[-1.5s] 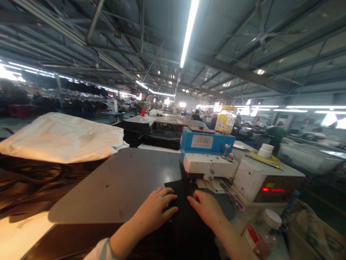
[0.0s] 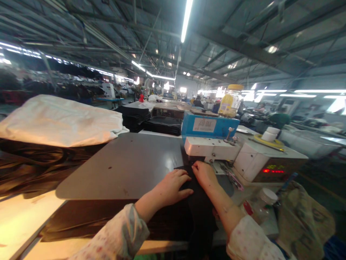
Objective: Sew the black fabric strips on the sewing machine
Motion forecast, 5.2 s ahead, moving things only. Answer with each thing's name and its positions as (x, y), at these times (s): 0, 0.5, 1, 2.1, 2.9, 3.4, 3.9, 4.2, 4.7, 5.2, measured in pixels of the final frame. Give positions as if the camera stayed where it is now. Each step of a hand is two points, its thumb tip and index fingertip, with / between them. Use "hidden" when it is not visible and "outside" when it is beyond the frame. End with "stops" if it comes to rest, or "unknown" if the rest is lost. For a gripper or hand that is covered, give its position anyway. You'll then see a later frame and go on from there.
black fabric strip: (201, 209) (202, 210) (203, 207) (200, 204) (198, 198) (196, 193) (194, 188) (193, 185) (191, 181) (189, 174)
left hand: (192, 193)/(193, 181) (193, 191)/(192, 179) (191, 185)/(191, 176) (189, 181)/(191, 175) stops

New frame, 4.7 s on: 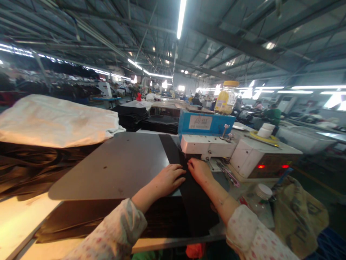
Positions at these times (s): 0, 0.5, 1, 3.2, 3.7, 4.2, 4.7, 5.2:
black fabric strip: (188, 179) (186, 172) (177, 154) (136, 233) (147, 215) (146, 209) stops
left hand: (184, 179)/(187, 173) (184, 179)/(187, 172) (183, 177)/(186, 170) (60, 251)/(71, 244) (88, 232)/(95, 218) outside outside outside/(161, 217)
right hand: (189, 163)/(189, 165) (189, 164)/(189, 165) (189, 163)/(189, 165) (195, 235)/(183, 235) (188, 205)/(183, 201) (190, 208)/(184, 205) (177, 215)/(175, 204) (159, 251)/(153, 230)

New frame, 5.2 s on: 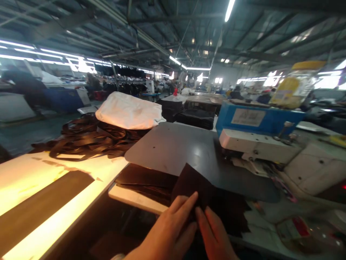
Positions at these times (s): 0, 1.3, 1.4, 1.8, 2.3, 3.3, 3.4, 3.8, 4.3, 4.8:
black fabric strip: (192, 191) (237, 208) (237, 207) (237, 207) (236, 202) (233, 195) (233, 193) (232, 187) (230, 183) (229, 179)
left hand: (193, 226)/(201, 194) (223, 171)/(223, 167) (222, 170)/(222, 166) stops
right hand: (196, 220)/(190, 203) (227, 159)/(229, 162) (227, 158)/(228, 162) stops

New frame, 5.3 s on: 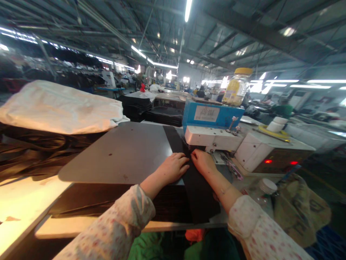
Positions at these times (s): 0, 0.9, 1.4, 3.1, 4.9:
black fabric strip: (192, 171) (179, 146) (176, 139) (113, 206) (155, 192)
left hand: (189, 166)/(190, 161) (189, 168)/(190, 160) (183, 160)/(187, 157) (61, 207)/(73, 202) unknown
right hand: (193, 155)/(193, 157) (192, 155)/(193, 157) (192, 154)/(193, 156) (200, 229)/(190, 229) (197, 199)/(194, 191)

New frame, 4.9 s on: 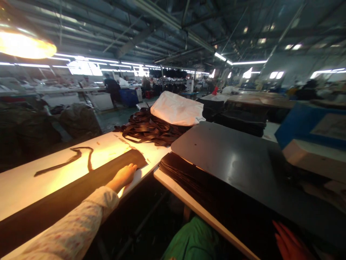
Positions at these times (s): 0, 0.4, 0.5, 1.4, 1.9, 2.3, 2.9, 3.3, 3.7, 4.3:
black fabric strip: hidden (172, 168) (223, 197) (329, 243) (332, 245) (334, 243) (327, 235) (328, 229) (323, 221) (320, 213)
right hand: (277, 237)/(271, 224) (234, 227)/(227, 205) (227, 228)/(222, 201) (293, 186)/(297, 197) (292, 178)/(292, 182) (291, 175)/(291, 179) stops

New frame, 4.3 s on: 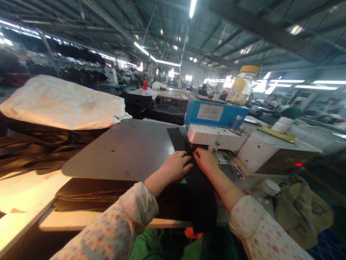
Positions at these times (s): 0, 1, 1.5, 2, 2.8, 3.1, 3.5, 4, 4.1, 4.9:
black fabric strip: (198, 181) (196, 174) (191, 162) (181, 145) (175, 134) (171, 134) (178, 158) (134, 168) (102, 202) (155, 189)
left hand: (193, 166)/(192, 158) (193, 166)/(193, 159) (193, 166)/(192, 159) (192, 165)/(192, 158) (183, 152)/(186, 150) (175, 146)/(178, 145) (191, 193)/(193, 188) (107, 201)/(110, 201) (75, 196)/(79, 196) outside
right hand: (194, 153)/(195, 156) (194, 153)/(195, 155) (195, 153)/(195, 155) (195, 153)/(195, 155) (195, 153)/(195, 155) (194, 158)/(192, 155) (190, 187)/(182, 196) (200, 234)/(193, 234) (202, 223)/(195, 226) (200, 194)/(194, 188)

